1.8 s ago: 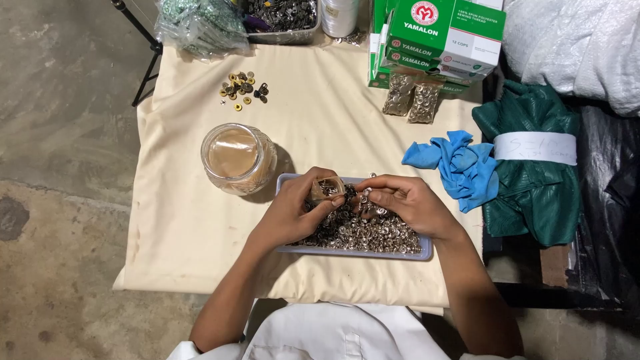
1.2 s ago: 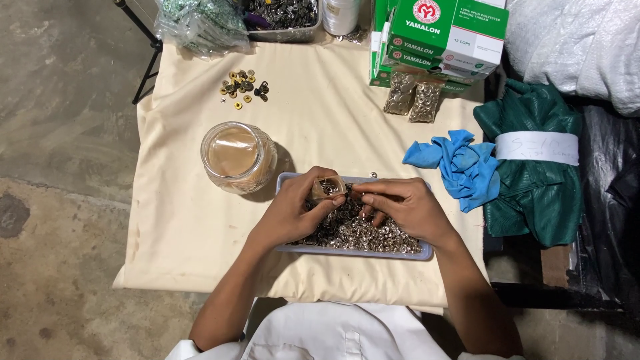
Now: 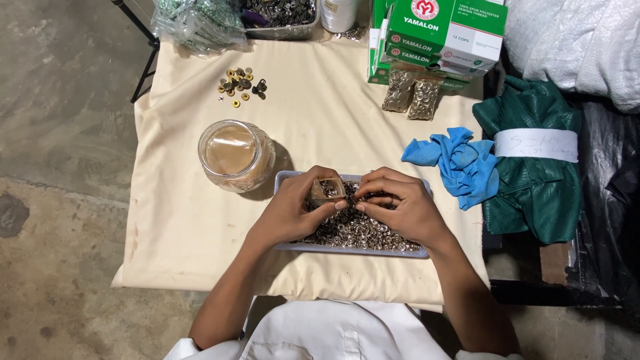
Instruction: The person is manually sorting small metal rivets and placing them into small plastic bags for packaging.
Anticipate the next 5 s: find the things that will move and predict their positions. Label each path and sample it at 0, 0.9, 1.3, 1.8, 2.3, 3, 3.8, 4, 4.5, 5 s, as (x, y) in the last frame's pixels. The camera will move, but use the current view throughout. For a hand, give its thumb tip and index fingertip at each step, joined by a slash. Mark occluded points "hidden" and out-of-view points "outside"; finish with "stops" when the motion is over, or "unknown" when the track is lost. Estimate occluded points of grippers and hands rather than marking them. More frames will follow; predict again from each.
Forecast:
small clear plastic bag of rivets: (327, 191) (329, 192) (329, 210) (334, 213) (333, 212) (336, 212) (334, 190) (335, 188) (328, 183) (330, 190)
left hand: (341, 204)/(340, 179) (341, 206)/(339, 183) (346, 221)/(350, 200) (349, 222)/(353, 205) (348, 221)/(351, 205) (347, 227)/(344, 208) (337, 207)/(340, 170) (339, 206)/(344, 171) (340, 195)/(341, 172) (343, 203)/(335, 189)
right hand: (360, 206)/(357, 195) (361, 208)/(354, 197) (356, 214)/(354, 203) (353, 215)/(359, 212) (356, 211)/(356, 203) (358, 216)/(355, 205) (354, 203)/(346, 200) (346, 220)/(346, 208) (360, 201)/(354, 194) (376, 189)/(361, 179)

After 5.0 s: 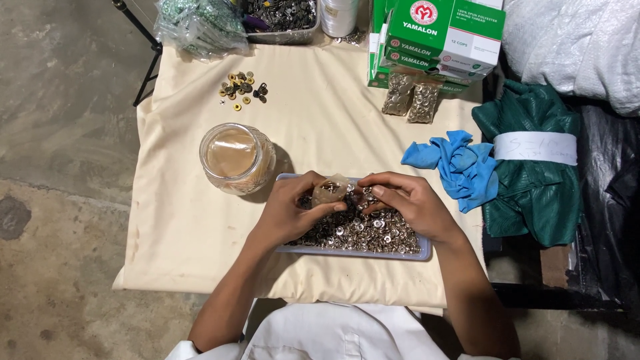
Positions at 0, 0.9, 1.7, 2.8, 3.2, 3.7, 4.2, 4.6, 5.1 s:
small clear plastic bag of rivets: (330, 192) (325, 185) (328, 186) (343, 195) (342, 195) (340, 192) (339, 204) stops
left hand: (343, 205)/(336, 191) (335, 191)/(338, 181) (337, 195)/(340, 180) (345, 207)/(348, 185) (342, 208)/(348, 185) (342, 205)/(344, 180) (348, 215)/(351, 191) (351, 223)/(350, 195) (342, 217)/(348, 197)
right hand: (376, 191)/(361, 181) (362, 206)/(353, 196) (364, 200)/(352, 193) (361, 199)/(357, 195) (361, 199)/(356, 192) (368, 185)/(363, 179) (361, 201)/(361, 192) (357, 218)/(345, 204) (360, 220)/(350, 199)

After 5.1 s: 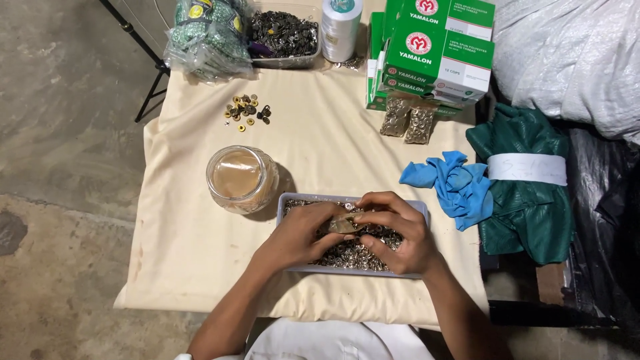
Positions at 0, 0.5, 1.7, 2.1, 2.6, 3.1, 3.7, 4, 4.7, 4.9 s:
left hand: (344, 236)/(350, 216) (343, 231)/(357, 214) (344, 237)/(361, 213) (350, 238)/(364, 210) (347, 234)/(359, 213) (348, 253)/(359, 230) (347, 252)/(356, 230) (347, 235)/(359, 218) (353, 244)/(359, 205) (349, 238)/(358, 210)
right hand: (363, 240)/(353, 220) (361, 234)/(348, 227) (364, 227)/(356, 215) (366, 225)/(359, 214) (359, 233)/(353, 227) (361, 235)/(356, 235) (361, 231)/(354, 220) (362, 227)/(355, 219) (372, 216)/(367, 211) (370, 222)/(363, 215)

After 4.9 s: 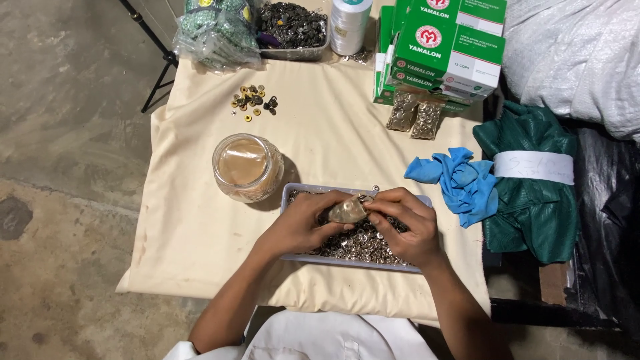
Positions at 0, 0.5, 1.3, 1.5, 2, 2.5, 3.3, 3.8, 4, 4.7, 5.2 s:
small clear plastic bag of rivets: (347, 211) (348, 212) (346, 212) (345, 214) (345, 215) (347, 212) (350, 211) (340, 213) (337, 210) (338, 211) (330, 209)
left hand: (351, 228)/(362, 200) (351, 225)/(362, 198) (352, 222)/(352, 213) (350, 222)/(350, 213) (354, 228)/(354, 216) (352, 224)/(364, 202) (353, 222)/(362, 196) (349, 218)/(359, 203) (345, 216)/(355, 203) (344, 211)/(354, 205) (339, 207)/(347, 203)
right hand: (373, 212)/(366, 205) (369, 214)/(361, 208) (366, 219)/(363, 208) (364, 219)/(358, 210) (365, 216)/(357, 205) (366, 217)/(359, 203) (371, 219)/(372, 202) (355, 242)/(366, 234) (355, 241)/(355, 234) (364, 223)/(356, 214) (377, 215)/(369, 206)

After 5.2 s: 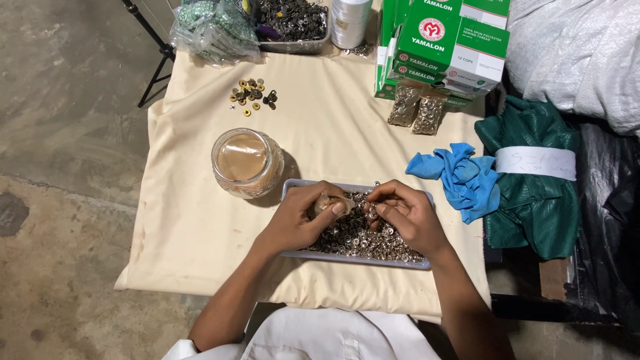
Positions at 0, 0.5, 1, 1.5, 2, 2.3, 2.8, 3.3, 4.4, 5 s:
small clear plastic bag of rivets: (332, 205) (331, 213) (326, 202) (338, 200) (334, 195) (333, 195) (332, 195) (334, 196) (336, 197) (332, 191)
left hand: (342, 203)/(349, 199) (348, 215)/(354, 211) (341, 208)/(342, 195) (349, 208)/(354, 185) (346, 202)/(346, 184) (346, 203)/(345, 185) (344, 203)/(346, 184) (345, 203)/(347, 185) (346, 204)/(347, 187) (343, 199)/(343, 181)
right hand: (379, 211)/(371, 202) (374, 205)/(363, 197) (366, 211)/(357, 200) (368, 209)/(358, 195) (370, 205)/(361, 191) (373, 203)/(364, 191) (378, 198)/(367, 188) (376, 201)/(364, 187) (384, 202)/(373, 196) (371, 206)/(359, 207)

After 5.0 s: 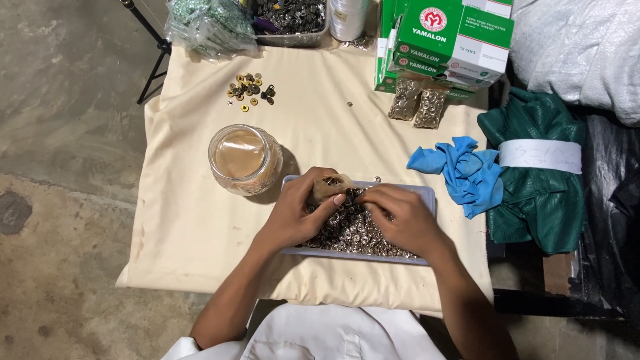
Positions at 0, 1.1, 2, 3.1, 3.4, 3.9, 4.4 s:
small clear plastic bag of rivets: (330, 188) (332, 189) (344, 207) (342, 204) (319, 188) (326, 194) (328, 194)
left hand: (342, 196)/(342, 177) (343, 197)/(344, 178) (356, 221)/(358, 199) (350, 217)/(351, 198) (337, 192)/(323, 174) (345, 199)/(330, 183) (345, 201)/(333, 184)
right hand: (371, 202)/(359, 203) (361, 206)/(369, 213) (370, 204)/(367, 197) (370, 210)/(364, 189) (338, 231)/(335, 213) (351, 225)/(344, 217) (372, 201)/(359, 190)

